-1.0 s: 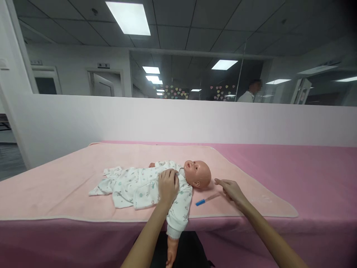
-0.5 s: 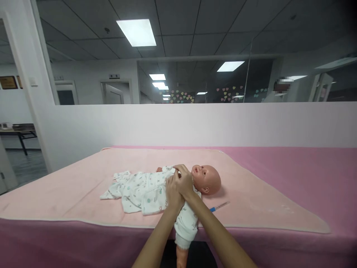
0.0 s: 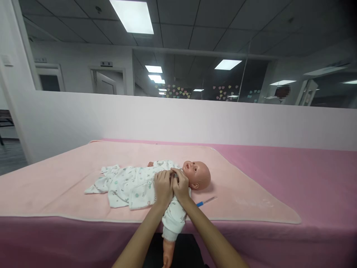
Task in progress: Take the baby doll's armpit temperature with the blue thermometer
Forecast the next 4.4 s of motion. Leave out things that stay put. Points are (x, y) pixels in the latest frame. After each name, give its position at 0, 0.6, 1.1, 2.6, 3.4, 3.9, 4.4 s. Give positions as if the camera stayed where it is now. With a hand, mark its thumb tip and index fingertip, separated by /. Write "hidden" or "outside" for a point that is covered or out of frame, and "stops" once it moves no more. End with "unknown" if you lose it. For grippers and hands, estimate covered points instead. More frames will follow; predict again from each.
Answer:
left hand: (172, 175)/(173, 175) (172, 175)/(175, 172) (157, 177)/(162, 173) (162, 181)/(165, 176) stops
right hand: (176, 178)/(170, 170) (178, 174)/(173, 167) (178, 174)/(174, 170) (170, 179)/(166, 178) stops

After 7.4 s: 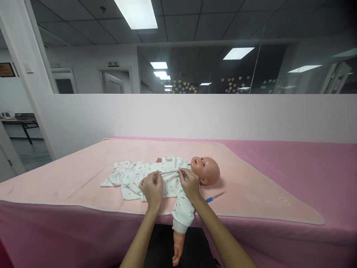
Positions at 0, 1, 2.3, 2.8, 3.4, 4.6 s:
blue-tipped thermometer: (215, 197) (215, 197) (215, 197) (214, 197) (200, 165) (187, 163)
left hand: (159, 175)/(162, 174) (156, 179)/(159, 177) (149, 179)/(154, 174) (182, 174)/(180, 169) (171, 153)/(168, 158) (162, 161)/(167, 154)
right hand: (181, 172)/(178, 171) (183, 172)/(179, 171) (189, 176)/(182, 167) (227, 193)/(220, 192) (220, 173)/(215, 172) (193, 159)/(193, 163)

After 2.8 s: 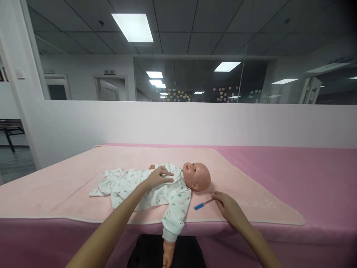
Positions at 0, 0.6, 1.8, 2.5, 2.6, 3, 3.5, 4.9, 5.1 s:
blue-tipped thermometer: (205, 203) (190, 171) (178, 169) hidden hidden hidden hidden hidden hidden
left hand: (173, 180)/(172, 176) (163, 160)/(161, 164) (154, 168)/(159, 161) (166, 159)/(165, 165) (166, 160)/(164, 166) (165, 162)/(162, 169) (164, 164)/(161, 170) (176, 169)/(174, 172) unknown
right hand: (218, 198)/(211, 198) (209, 179)/(205, 178) (184, 166)/(184, 170) (191, 161)/(190, 163) (196, 160)/(194, 163) (198, 164)/(191, 169) (199, 167)/(192, 170) (206, 159)/(203, 160) (176, 167)/(173, 169)

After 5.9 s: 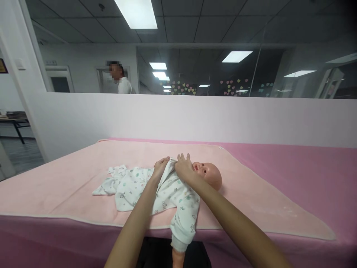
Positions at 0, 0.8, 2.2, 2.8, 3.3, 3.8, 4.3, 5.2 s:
blue-tipped thermometer: hidden (184, 174) (222, 203) stops
right hand: (178, 166)/(177, 164) (206, 172)/(203, 181) (186, 176)/(178, 173) (185, 173)/(179, 170) (184, 173)/(180, 171) (184, 173)/(180, 172) (184, 174)/(179, 171) (183, 175)/(179, 170)

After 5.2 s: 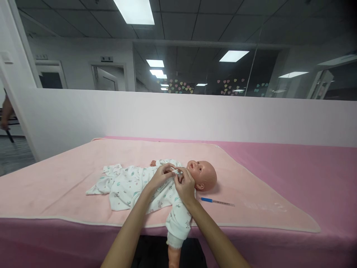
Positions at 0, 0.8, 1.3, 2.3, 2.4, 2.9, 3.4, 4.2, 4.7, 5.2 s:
left hand: (176, 174)/(177, 170) (168, 184)/(171, 180) (170, 184)/(171, 181) (167, 183)/(167, 183) (166, 183)/(166, 183) (162, 185)/(163, 187) (150, 177)/(150, 189) (153, 189)/(148, 192) (150, 189)/(148, 191) (153, 188)/(154, 182)
right hand: (179, 175)/(176, 170) (173, 182)/(168, 179) (174, 180)/(172, 182) (172, 182)/(170, 182) (172, 181)/(170, 182) (172, 179)/(169, 181) (173, 178)/(170, 179) (167, 182)/(167, 180) (155, 185)/(150, 184) (158, 183)/(155, 185)

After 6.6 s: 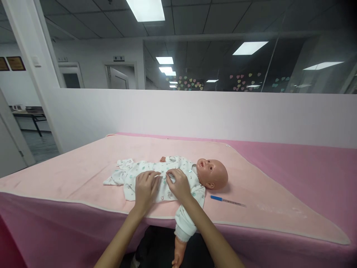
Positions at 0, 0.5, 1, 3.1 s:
blue-tipped thermometer: (228, 201) (228, 201) (228, 202) (206, 181)
left hand: (158, 178)/(159, 176) (164, 182)/(166, 179) (163, 181)/(166, 180) (161, 181)/(164, 179)
right hand: (169, 176)/(166, 176) (174, 181)/(170, 176) (244, 207)/(243, 208) (207, 160)/(207, 176)

